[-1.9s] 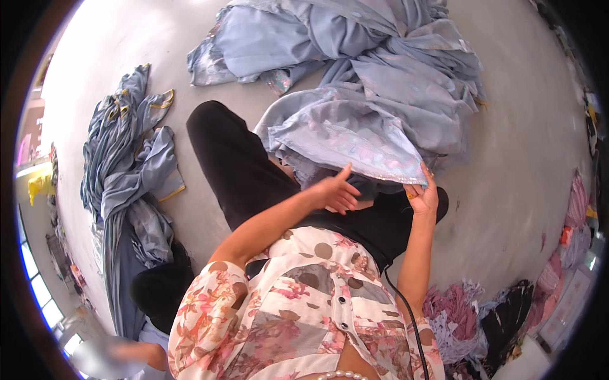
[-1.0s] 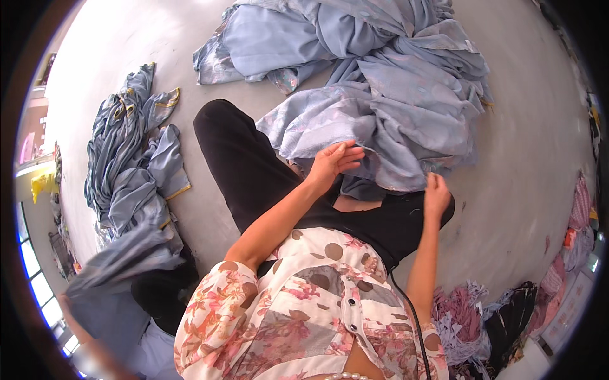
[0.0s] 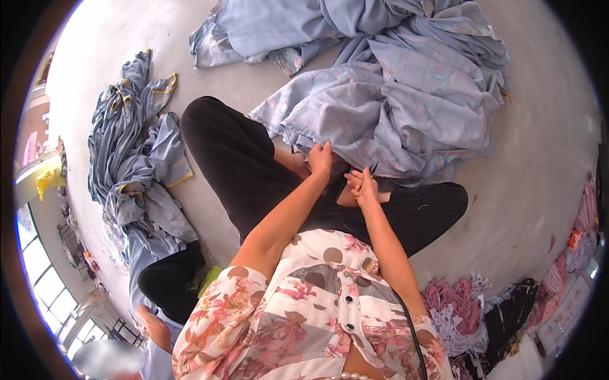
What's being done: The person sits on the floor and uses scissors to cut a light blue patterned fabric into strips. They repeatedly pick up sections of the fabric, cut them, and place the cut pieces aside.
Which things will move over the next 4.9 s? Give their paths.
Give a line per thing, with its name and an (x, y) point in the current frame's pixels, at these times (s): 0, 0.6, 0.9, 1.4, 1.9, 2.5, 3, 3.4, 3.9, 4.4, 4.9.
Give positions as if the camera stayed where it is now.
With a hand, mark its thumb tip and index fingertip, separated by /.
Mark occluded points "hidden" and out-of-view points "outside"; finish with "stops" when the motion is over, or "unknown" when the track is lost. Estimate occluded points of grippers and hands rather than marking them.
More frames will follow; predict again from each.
small thread scissors: (369, 174) (388, 171) (400, 173) (389, 155) (384, 150) (382, 149) (382, 148) (386, 151) (393, 146) (408, 162) (410, 167)
left hand: (327, 142)/(327, 145) (350, 142)/(354, 142) (363, 148)/(363, 141) (363, 142)/(363, 133) (369, 151)/(368, 140) (369, 150)/(368, 138) (371, 152)/(369, 139) (371, 155)/(368, 136) (372, 158)/(369, 140) (343, 138)/(350, 135) (361, 147)/(357, 132)
right hand: (367, 164)/(352, 171) (379, 158)/(379, 163) (390, 160)/(388, 168) (388, 154)/(392, 154) (382, 148)/(389, 150) (382, 152)/(387, 151) (383, 153)/(389, 151) (384, 152)/(392, 149) (384, 151)/(393, 147) (402, 161)/(406, 157) (406, 165)/(412, 159)

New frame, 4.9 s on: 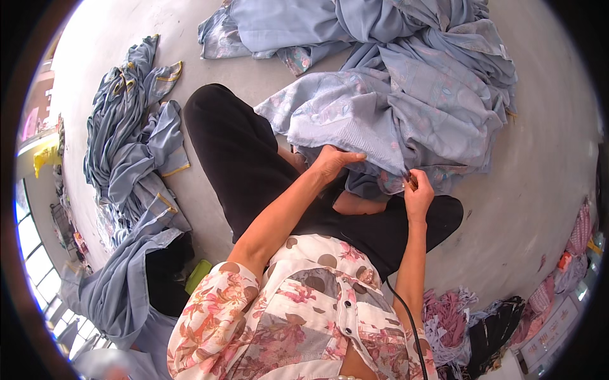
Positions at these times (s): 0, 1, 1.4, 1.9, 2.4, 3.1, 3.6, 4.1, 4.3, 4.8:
small thread scissors: (410, 180) (391, 156) (377, 156) (374, 154) (383, 159) (383, 158) (379, 155) stops
left hand: (364, 155)/(361, 139) (369, 161)/(364, 135) (374, 167)/(370, 139) (376, 170)/(375, 146) (374, 173)/(377, 150) (363, 152)/(364, 140) (364, 159)/(366, 144) (365, 162)/(368, 144) stops
right hand: (406, 176)/(412, 171) (385, 159)/(392, 155) (375, 157)/(383, 153) (372, 159)/(382, 154) (378, 161)/(384, 156) (381, 158)/(386, 155) (375, 157)/(380, 156) stops

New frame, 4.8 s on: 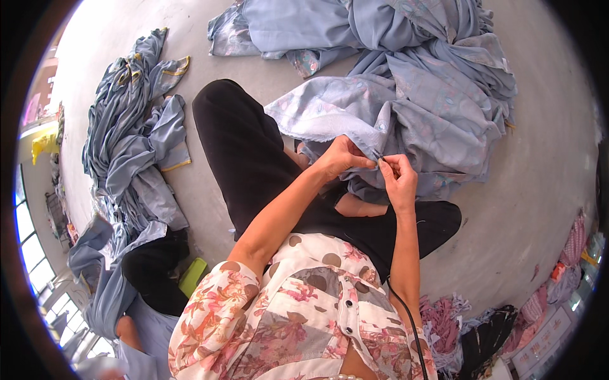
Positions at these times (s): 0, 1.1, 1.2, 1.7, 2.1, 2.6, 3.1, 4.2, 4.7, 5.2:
light blue patterned fabric: (394, 119) (394, 119) (394, 120) (394, 119) (392, 118) (395, 124) (396, 126) (403, 134) (404, 123) (407, 125)
small thread scissors: (382, 159) (379, 156) (381, 159) (386, 162) (395, 166) (421, 182) (434, 189) hidden (445, 157) (359, 166)
left hand: (371, 166)/(375, 149) (372, 167)/(377, 154) (373, 168)/(377, 154) (373, 169)/(378, 153) (383, 178)/(388, 166) (348, 148)/(349, 129) (327, 129)/(337, 122) (387, 219)/(395, 217) (327, 152)/(319, 135) (338, 135)/(335, 137)
right hand: (381, 161)/(386, 162) (376, 159)/(384, 158) (379, 159)/(386, 158) (384, 159)/(390, 158) (386, 162)/(392, 161) (414, 176)/(417, 174) (427, 183)/(430, 182) (469, 179)/(476, 170) (445, 155)/(448, 149) (355, 159)/(352, 163)

